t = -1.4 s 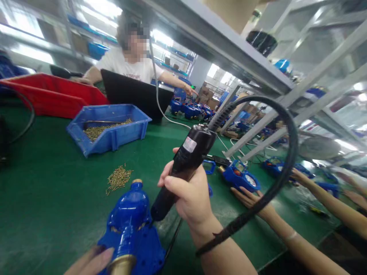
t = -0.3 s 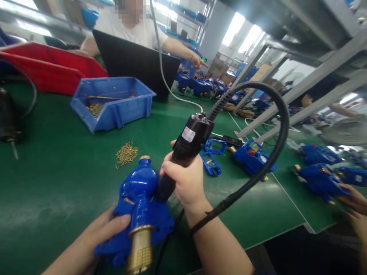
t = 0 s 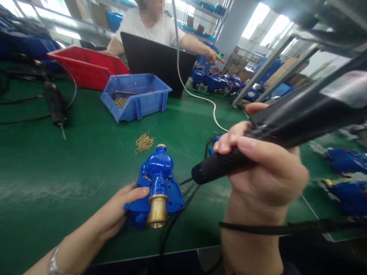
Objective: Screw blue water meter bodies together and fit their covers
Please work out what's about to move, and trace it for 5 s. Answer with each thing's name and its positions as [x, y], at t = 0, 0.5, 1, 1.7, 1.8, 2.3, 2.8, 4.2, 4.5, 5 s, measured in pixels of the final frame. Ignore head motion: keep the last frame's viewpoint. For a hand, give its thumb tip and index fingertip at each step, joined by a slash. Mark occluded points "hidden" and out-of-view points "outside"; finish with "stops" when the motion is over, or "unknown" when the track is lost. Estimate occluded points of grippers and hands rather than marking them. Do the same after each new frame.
blue water meter with brass fittings: [156, 187] [157, 189] [157, 188] [149, 193] [135, 199] [146, 191] [147, 189] stops
black electric screwdriver: [281, 126] [220, 157] [195, 155] hidden hidden [187, 233] [146, 190] hidden hidden [140, 173]
left hand: [153, 188]/[156, 185] [153, 188]/[156, 184] [153, 188]/[155, 182] [150, 189]/[157, 185] [148, 191]/[156, 187] [143, 192]/[152, 184] [142, 188]/[150, 184] [131, 152]/[135, 152] [134, 150]/[135, 153] [149, 180]/[149, 186]
right hand: [229, 145]/[241, 116] [202, 173]/[211, 156] [200, 175]/[209, 159] [208, 207]/[198, 159] [179, 246]/[139, 218] [208, 235]/[195, 207] [163, 181]/[178, 125] [139, 187]/[151, 151] [137, 191]/[153, 149] unknown

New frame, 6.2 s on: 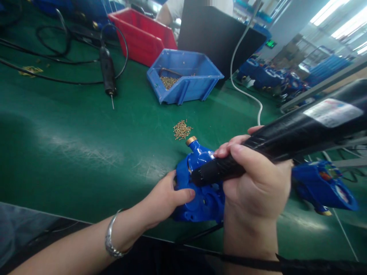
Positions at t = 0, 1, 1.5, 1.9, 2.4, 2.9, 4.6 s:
blue water meter with brass fittings: [200, 186] [206, 191] [214, 199] [207, 195] [208, 201] [235, 228] [227, 179]
black electric screwdriver: [281, 141] [255, 168] [251, 173] [254, 183] stops
left hand: [199, 192]/[193, 172] [197, 190]/[189, 176] [259, 223]/[252, 193] [244, 221]/[237, 193] [242, 215]/[237, 196] [221, 202]/[221, 191] [252, 165]/[241, 163]

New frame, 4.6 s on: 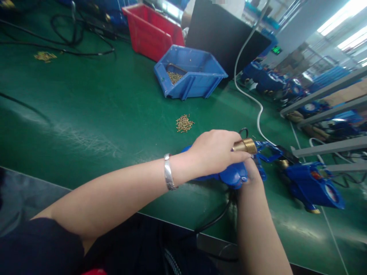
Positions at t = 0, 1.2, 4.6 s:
blue water meter with brass fittings: [224, 167] [185, 176] hidden
left hand: [248, 152]/[238, 151] [181, 163]/[174, 145] [138, 147]/[148, 133]
right hand: [241, 142]/[223, 142] [189, 171]/[200, 147] unknown

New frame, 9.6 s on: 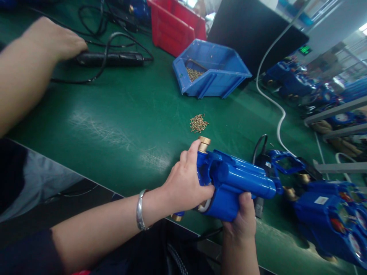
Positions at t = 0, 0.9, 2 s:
blue water meter with brass fittings: [228, 185] [222, 184] [224, 197]
left hand: [210, 183]/[198, 139] [206, 182]/[196, 140] [212, 179]/[221, 149]
right hand: [243, 187]/[239, 170] [236, 185]/[229, 171] [249, 195]/[223, 176]

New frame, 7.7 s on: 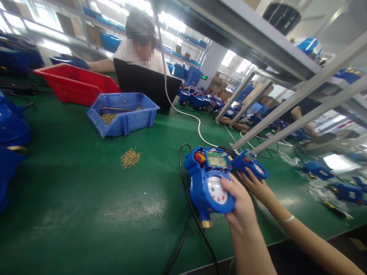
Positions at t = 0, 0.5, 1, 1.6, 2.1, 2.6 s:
blue water meter with exposed display board: [210, 183] [137, 210] [138, 209] [136, 203] stops
blue meter cover with window: [209, 155] [209, 155] [206, 154] [186, 193] [171, 216] [186, 235]
right hand: [219, 178]/[218, 170] [150, 200]/[156, 184] [209, 143]/[210, 142] [189, 186]/[192, 180] [181, 214]/[181, 195] [190, 235]/[190, 213]

